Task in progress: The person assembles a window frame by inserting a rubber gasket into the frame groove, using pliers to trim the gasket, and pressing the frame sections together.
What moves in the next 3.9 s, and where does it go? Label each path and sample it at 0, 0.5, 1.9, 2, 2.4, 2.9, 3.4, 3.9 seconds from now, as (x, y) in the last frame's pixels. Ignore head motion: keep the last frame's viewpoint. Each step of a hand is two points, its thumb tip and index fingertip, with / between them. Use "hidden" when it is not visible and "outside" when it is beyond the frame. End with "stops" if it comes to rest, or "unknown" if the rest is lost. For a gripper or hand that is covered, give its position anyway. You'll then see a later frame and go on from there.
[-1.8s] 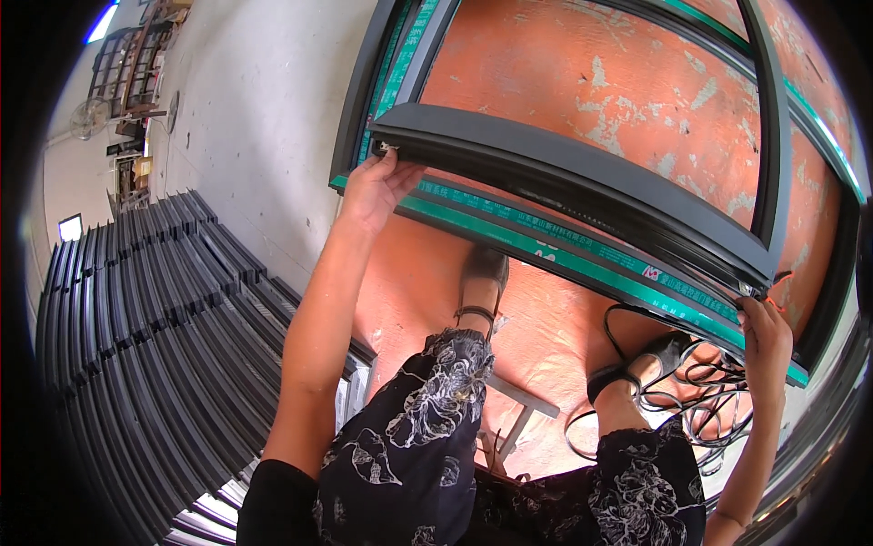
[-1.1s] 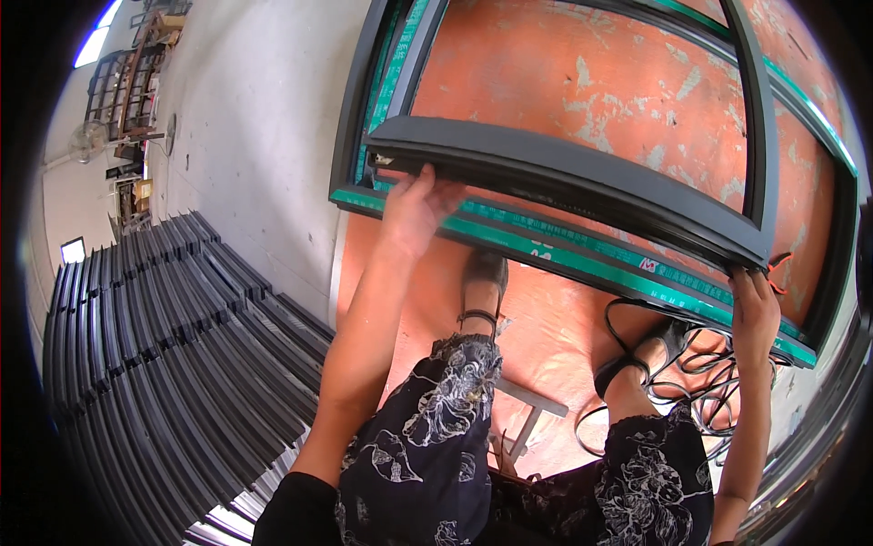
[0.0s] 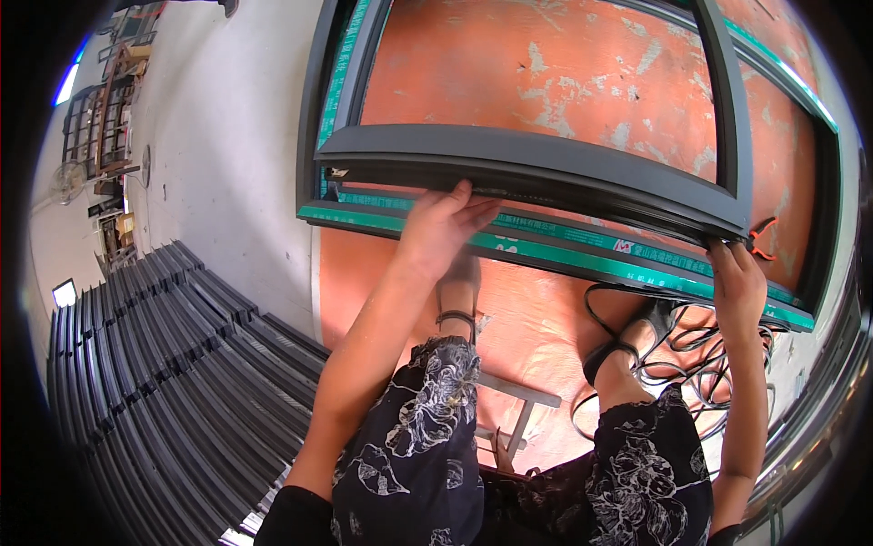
dark grey window sash frame: (539, 160) (539, 160) (525, 151) (515, 143) (493, 135) (486, 130) stops
black rubber gasket strip: (614, 214) (630, 217) (599, 208) (590, 203) (588, 208) (585, 203) (579, 202) (608, 212)
left hand: (466, 179)/(478, 179) (493, 185)/(505, 183) (387, 168)/(394, 165) (359, 158)/(368, 154) (474, 165)/(494, 169) (510, 172)/(519, 170) (482, 167)/(491, 165) (550, 191)/(558, 187)
right hand: (717, 258)/(714, 239) (712, 260)/(717, 247) (694, 255)/(693, 238) (680, 258)/(676, 236) (657, 249)/(657, 235) (652, 232)/(660, 237) (652, 231)/(663, 235) (654, 242)/(667, 236)

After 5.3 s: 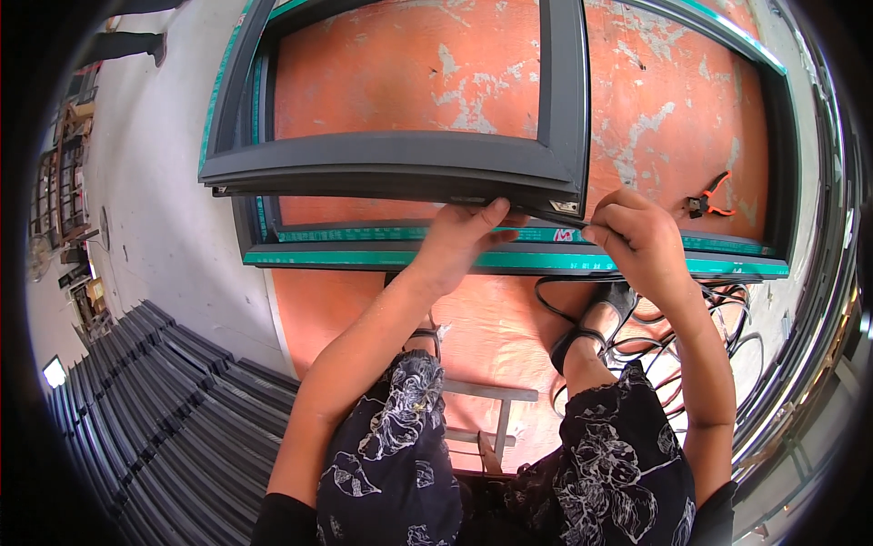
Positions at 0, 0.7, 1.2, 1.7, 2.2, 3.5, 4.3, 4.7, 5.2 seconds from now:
dark grey window sash frame: (396, 154) (396, 154) (396, 154) (396, 154) (396, 154) (396, 154) (454, 119) (466, 100) (500, 38)
black rubber gasket strip: (546, 216) (546, 212) (534, 209) (536, 212) (548, 211) (554, 212) (493, 339) stops
left hand: (505, 199)/(516, 196) (503, 199)/(515, 199) (388, 190)/(399, 185) (441, 192)/(451, 194) (497, 197)/(503, 197) (488, 200)/(499, 195) (311, 192)/(332, 187) (247, 229)/(265, 229) (273, 199)/(248, 199)
right hand: (593, 235)/(601, 227) (593, 227)/(604, 219) (589, 230)/(599, 221) (584, 230)/(594, 223) (585, 234)/(594, 228) (588, 226)/(601, 223) (462, 196)/(509, 162) (350, 308)/(380, 274) (425, 75)/(447, 83)

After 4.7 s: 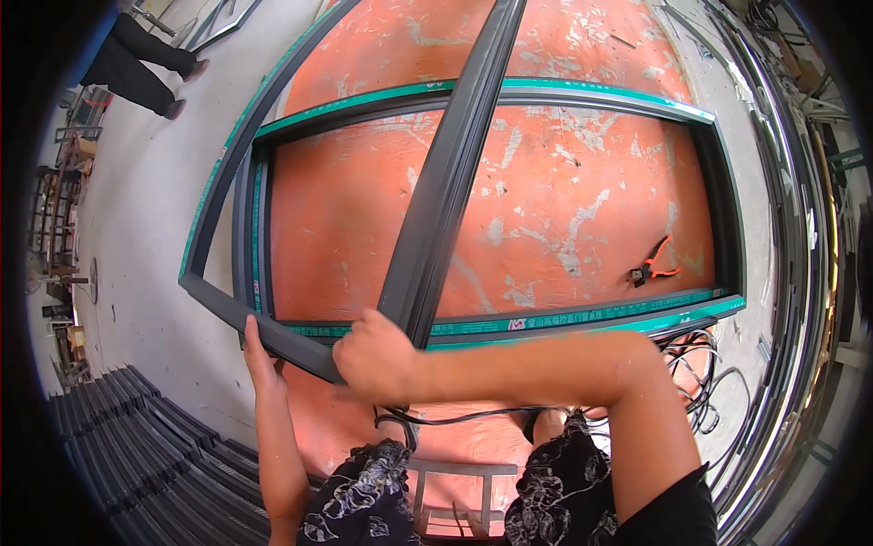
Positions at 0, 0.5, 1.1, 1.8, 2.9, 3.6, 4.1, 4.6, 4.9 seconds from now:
dark grey window sash frame: (430, 218) (455, 159) (484, 191) (563, 281) (556, 275) (473, 296) (474, 304) stops
black rubber gasket strip: (457, 416) (457, 416) (457, 416) (457, 416) (457, 416) (457, 416) (457, 416) (332, 410) (338, 396)
orange and black pliers: (652, 265) (652, 265) (652, 265) (652, 265) hidden hidden hidden (616, 330) (534, 409)
left hand: (249, 319)/(262, 321) (270, 295)/(245, 292) (213, 315)/(194, 316) (240, 380)/(218, 367) (276, 267)/(249, 243) (283, 300)/(293, 304) (316, 298)/(329, 308) (317, 362)/(336, 368) (328, 372)/(345, 377)
right hand: (340, 389)/(364, 363) (396, 199)/(414, 204) (356, 293)/(366, 289) (432, 330)/(452, 331) (637, 277)/(639, 269) (661, 262)/(663, 249) (650, 286)/(647, 267) (639, 342)/(633, 332) (573, 405)/(554, 414)

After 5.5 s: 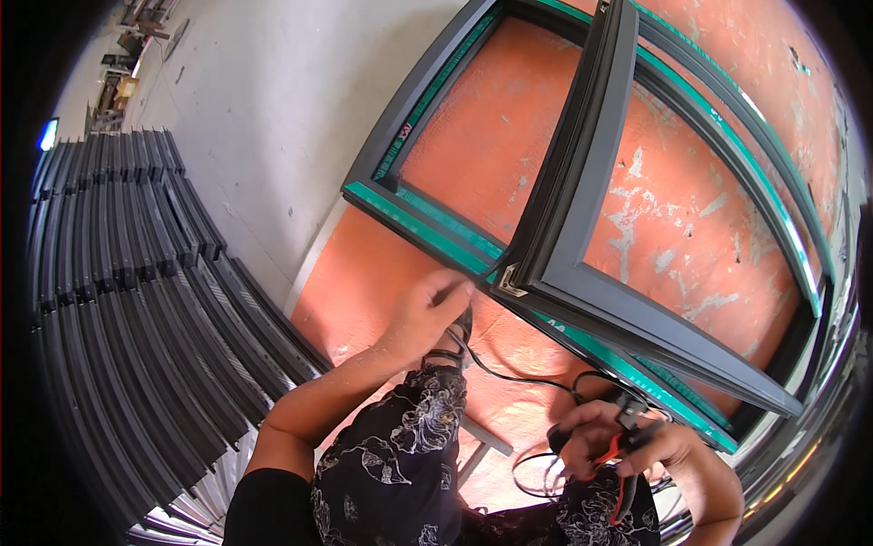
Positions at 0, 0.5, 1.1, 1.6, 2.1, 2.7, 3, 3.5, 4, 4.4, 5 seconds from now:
black rubber gasket strip: (477, 287) (489, 282) (483, 278) (489, 290) (482, 278) (483, 268) (484, 274) (489, 299) (482, 272) stops
orange and black pliers: (621, 444) (537, 389) (503, 354) (504, 406) (506, 343) (484, 320) (485, 324) (503, 360) (487, 335) (479, 313) (479, 313)
left hand: (470, 290)/(476, 298) (470, 291)/(470, 288) (461, 283)/(464, 277) (477, 290)/(473, 286) (462, 287)/(458, 281) (452, 273)/(455, 259) (449, 278)/(456, 268) (484, 306)/(485, 297) (455, 277)/(457, 268) (443, 274)/(453, 262) (442, 278)/(457, 263)
right hand: (622, 471)/(565, 425) (525, 413)/(515, 381) (489, 368)/(493, 333) (495, 402)/(469, 412) (481, 354)/(496, 350) (457, 313)/(471, 317) (456, 320)/(472, 318) (485, 369)/(504, 366) (465, 338)/(477, 334) (458, 315)/(469, 307) (458, 311)/(468, 304)

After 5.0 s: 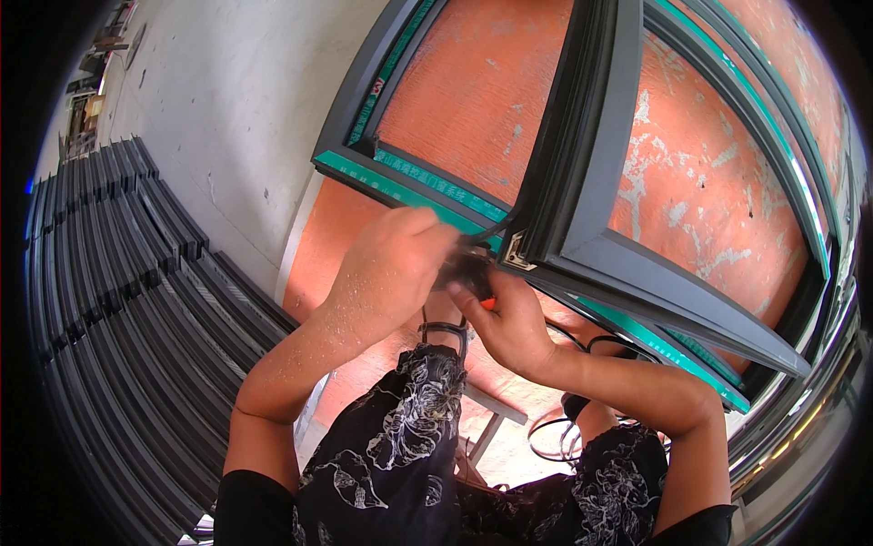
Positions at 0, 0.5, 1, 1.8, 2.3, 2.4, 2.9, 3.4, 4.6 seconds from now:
black rubber gasket strip: (475, 239) (482, 250) (448, 256) (500, 300) (506, 296) (500, 297) (510, 289) (502, 289) (538, 298)
orange and black pliers: (479, 284) (496, 309) (676, 357) hidden hidden hidden hidden hidden hidden
left hand: (431, 253)/(448, 233) (454, 262)/(451, 253) (457, 215)/(468, 232) (508, 261)/(516, 256) (524, 238)/(530, 234) (529, 226)/(533, 225) (537, 215)/(533, 227) (533, 198)/(535, 205) (520, 240)/(520, 238)
right hand: (454, 288)/(465, 277) (477, 320)/(499, 318) (666, 367)/(693, 338) (510, 377)/(509, 347) (488, 319)/(470, 318) (490, 326)/(472, 327) (508, 319)/(481, 327) (507, 319)/(482, 319) (545, 326)/(551, 294)

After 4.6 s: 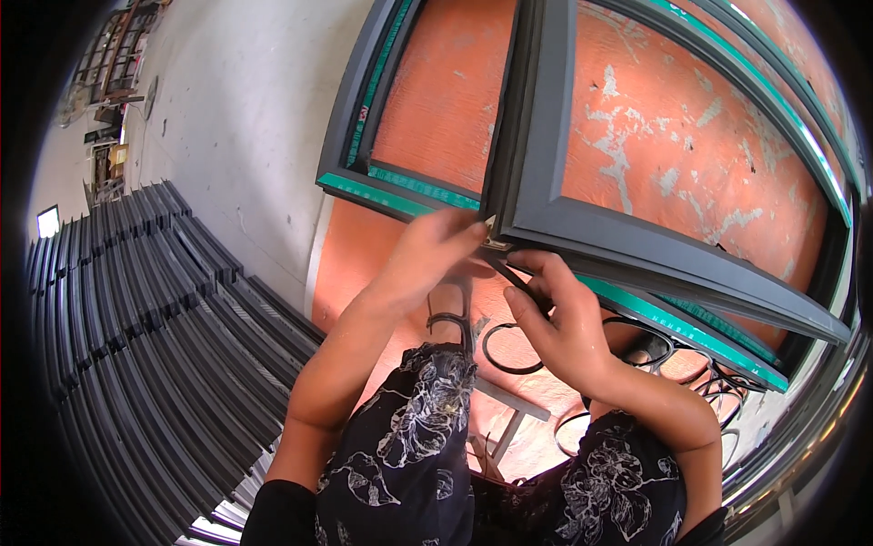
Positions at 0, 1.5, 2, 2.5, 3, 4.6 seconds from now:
dark grey window sash frame: (655, 250) (655, 250) (655, 250) (655, 250) (655, 250) (679, 256)
black rubber gasket strip: (507, 273) (503, 253) (505, 254) (557, 281) (637, 292) (683, 294)
left hand: (480, 220)/(489, 221) (482, 249)/(496, 244) (489, 249)/(504, 249) (491, 244)/(504, 247) (496, 252)/(514, 254) (590, 264)/(602, 256)
right hand: (513, 297)/(517, 267) (545, 291)/(526, 254) (539, 290)/(522, 254) (604, 336)/(605, 296) (764, 345)/(768, 334) (746, 325)/(752, 317)

